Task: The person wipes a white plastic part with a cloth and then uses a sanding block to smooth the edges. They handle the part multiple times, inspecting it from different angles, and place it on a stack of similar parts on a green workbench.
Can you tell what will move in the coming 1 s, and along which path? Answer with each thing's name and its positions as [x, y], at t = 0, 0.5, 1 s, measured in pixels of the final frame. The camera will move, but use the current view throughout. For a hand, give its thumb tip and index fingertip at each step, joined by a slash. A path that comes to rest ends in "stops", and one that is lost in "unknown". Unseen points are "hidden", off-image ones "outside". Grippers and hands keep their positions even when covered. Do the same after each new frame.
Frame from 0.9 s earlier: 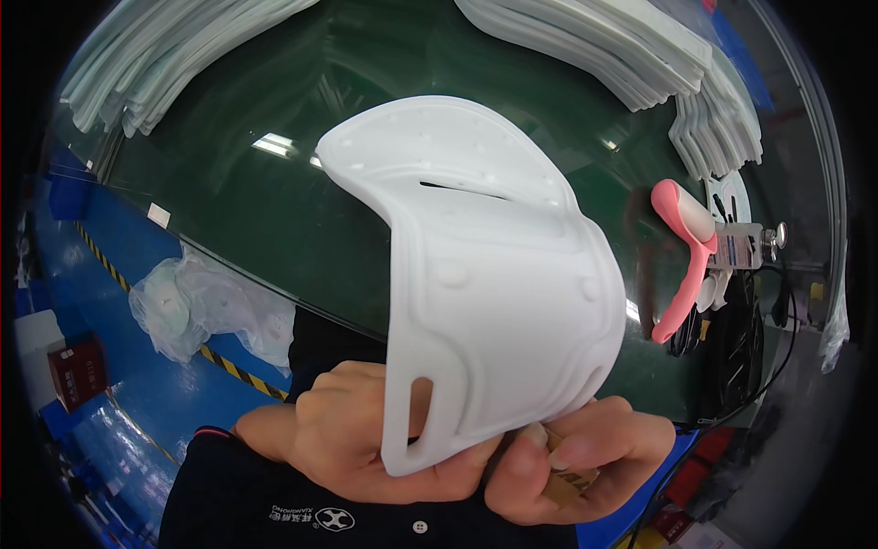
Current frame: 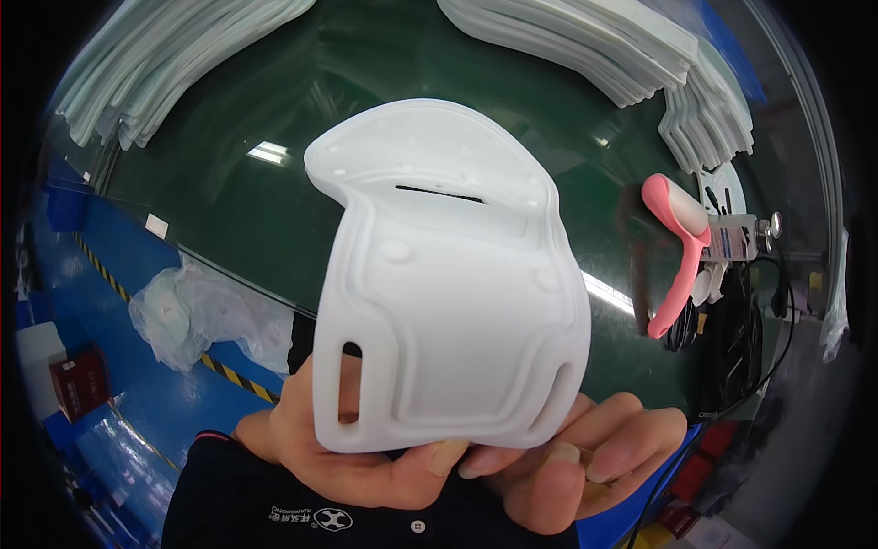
white molded plastic part: [453, 281] [450, 263] [461, 266]
left hand: [450, 460]/[462, 389] [457, 437]/[451, 358] [470, 430]/[454, 350]
right hand: [522, 469]/[597, 443] [495, 440]/[583, 426] [522, 417]/[586, 427]

